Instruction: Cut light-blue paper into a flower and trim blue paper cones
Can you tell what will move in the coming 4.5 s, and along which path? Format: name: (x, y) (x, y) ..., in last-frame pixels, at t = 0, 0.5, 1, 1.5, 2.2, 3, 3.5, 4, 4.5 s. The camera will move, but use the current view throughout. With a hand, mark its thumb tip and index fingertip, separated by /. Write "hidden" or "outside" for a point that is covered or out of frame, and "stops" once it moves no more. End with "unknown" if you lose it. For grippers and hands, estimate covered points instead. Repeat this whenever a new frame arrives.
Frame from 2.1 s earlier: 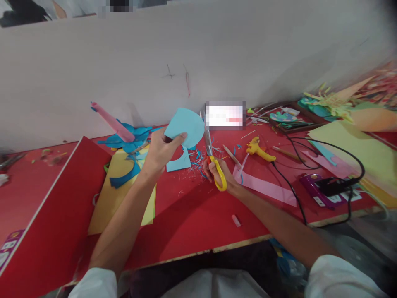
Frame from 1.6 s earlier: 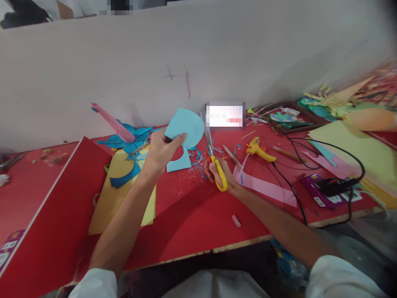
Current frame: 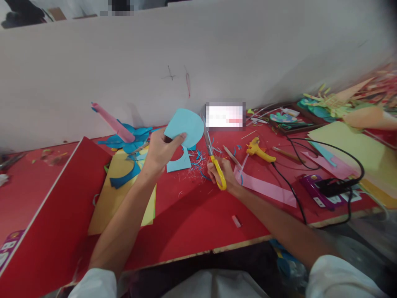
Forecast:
folded light-blue paper petal cutout: (186, 128) (172, 113) (188, 122) (200, 138) (206, 150) (207, 147) (206, 147) (207, 147) (208, 145)
scissors with red and yellow handles: (212, 156) (202, 162) (184, 184) (188, 194) stops
left hand: (186, 135)/(172, 143) (176, 123)/(159, 140) (188, 131)/(174, 146) (200, 143)/(191, 151) (202, 149)/(196, 162) (200, 149)/(195, 158) (197, 147)/(195, 158) (206, 153)/(200, 161) (204, 151)/(197, 160)
right hand: (205, 163)/(210, 171) (195, 171)/(207, 171) (191, 190)/(189, 180) (188, 191)/(192, 182) (210, 152)/(217, 156) (213, 149)/(216, 156) (211, 150)/(212, 161) (212, 149)/(215, 158) (215, 147)/(219, 156)

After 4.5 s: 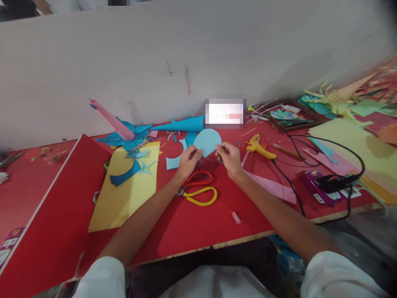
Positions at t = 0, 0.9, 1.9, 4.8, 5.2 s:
folded light-blue paper petal cutout: (208, 142) (202, 146) (204, 142) (208, 144) (205, 149)
left hand: (204, 148)/(197, 158) (190, 142)/(188, 151) (202, 149)/(195, 135) (202, 149)/(196, 152) (207, 154)/(201, 160)
right hand: (215, 144)/(219, 153) (219, 142)/(218, 150) (207, 152)/(215, 158) (213, 148)/(214, 148) (212, 147)/(215, 148)

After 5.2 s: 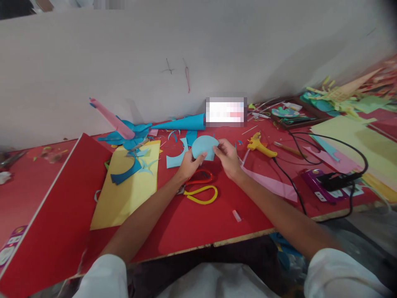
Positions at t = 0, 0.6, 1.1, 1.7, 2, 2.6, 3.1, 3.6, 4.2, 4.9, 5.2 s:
folded light-blue paper petal cutout: (205, 147) (191, 141) (198, 127) (183, 114) (164, 107) (177, 119) (181, 119) (163, 112) (183, 119) (186, 121) (186, 121)
scissors with red and yellow handles: (189, 189) (189, 189) (187, 189) (200, 159) (203, 156) (203, 155) (203, 154) (204, 156) stops
left hand: (208, 152)/(201, 158) (197, 141)/(191, 152) (204, 132)/(192, 152) (197, 129)/(192, 141) (179, 119)/(176, 133) (192, 130)/(186, 128) (194, 130)/(187, 126) (180, 120)/(173, 135) (190, 133)/(181, 144) (193, 135)/(183, 143) (195, 135)/(183, 143)
right hand: (212, 146)/(215, 146) (189, 200)/(190, 184) (199, 189)/(190, 181) (193, 168)/(205, 168) (192, 172)/(197, 173) (195, 169)/(201, 169) (202, 163)/(196, 174) unknown

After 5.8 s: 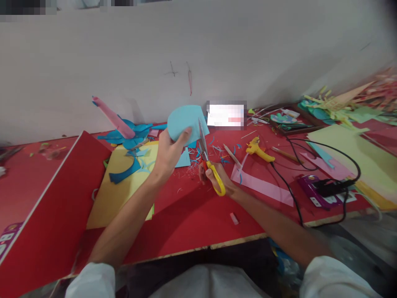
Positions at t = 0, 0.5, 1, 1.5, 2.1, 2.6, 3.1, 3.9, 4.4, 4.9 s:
folded light-blue paper petal cutout: (187, 123) (187, 124) (187, 125) (188, 126) (189, 128) (191, 131) (194, 134) (193, 133) (186, 128) (197, 148)
scissors with red and yellow handles: (207, 160) (207, 160) (208, 158) (209, 157) (210, 157) (210, 156) (209, 159) (207, 159) (209, 156) (222, 152)
left hand: (193, 128)/(182, 141) (192, 128)/(181, 138) (192, 129)/(184, 137) (195, 131)/(184, 141) (196, 132)/(188, 141) (198, 134)/(190, 141) (200, 137)/(193, 143) (201, 136)/(193, 142) (194, 133)/(185, 136) (199, 155)/(191, 155)
right hand: (206, 170)/(202, 177) (207, 169)/(202, 177) (208, 168)/(204, 178) (210, 166)/(204, 178) (210, 164)/(204, 176) (212, 163)/(204, 177) (210, 164)/(201, 179) (206, 166)/(201, 182) (212, 163)/(200, 176) (205, 159)/(208, 165)

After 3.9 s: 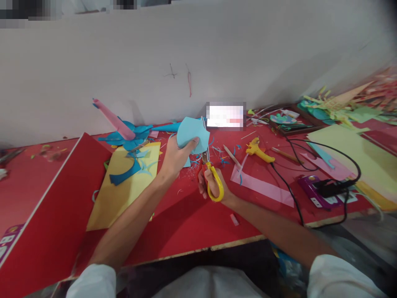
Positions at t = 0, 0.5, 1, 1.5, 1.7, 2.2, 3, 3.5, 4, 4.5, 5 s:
folded light-blue paper petal cutout: (193, 134) (186, 129) (197, 149) (207, 148) (209, 145) (182, 114) (189, 117) (191, 119) (189, 120) (188, 121) (187, 122)
scissors with red and yellow handles: (207, 161) (209, 157) (222, 153) (233, 151) (235, 149) (211, 156) (205, 161) (206, 160) stops
left hand: (200, 138)/(193, 143) (193, 134)/(185, 137) (198, 156)/(191, 156) (211, 159)/(209, 154) (213, 160)/(208, 161) (190, 130)/(184, 141) (188, 134)/(180, 143) (191, 136)/(182, 145) (194, 137)/(182, 146) (197, 137)/(188, 147) (190, 128)/(181, 139)
right hand: (205, 168)/(201, 183) (212, 165)/(200, 177) (204, 160)/(208, 166) (209, 155)/(215, 162) (212, 153)/(217, 160) (209, 163)/(199, 168) (202, 172)/(199, 173) (204, 172)/(201, 174) (206, 171)/(202, 174) (207, 170)/(204, 177) (208, 170)/(205, 180)

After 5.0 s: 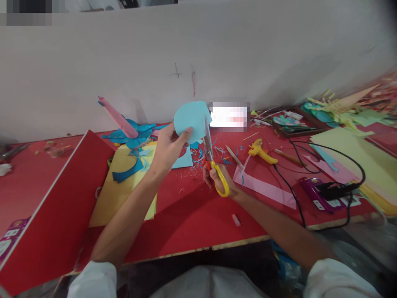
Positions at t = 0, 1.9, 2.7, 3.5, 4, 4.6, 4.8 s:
folded light-blue paper petal cutout: (191, 121) (196, 128) (200, 132) (199, 132) (198, 131) (196, 142) (201, 154)
scissors with red and yellow handles: (212, 160) (215, 155) (213, 156) (212, 157) (213, 156) (222, 150) (225, 152)
left hand: (195, 127)/(185, 138) (195, 133)/(189, 141) (201, 138)/(191, 145) (200, 134)/(189, 145) (200, 133)/(195, 136) (198, 142)/(196, 135) (200, 152)/(203, 142)
right hand: (211, 170)/(207, 179) (219, 161)/(208, 178) (214, 163)/(206, 179) (213, 164)/(206, 179) (216, 162)/(205, 177) (207, 161)/(211, 166) (206, 162)/(215, 165)

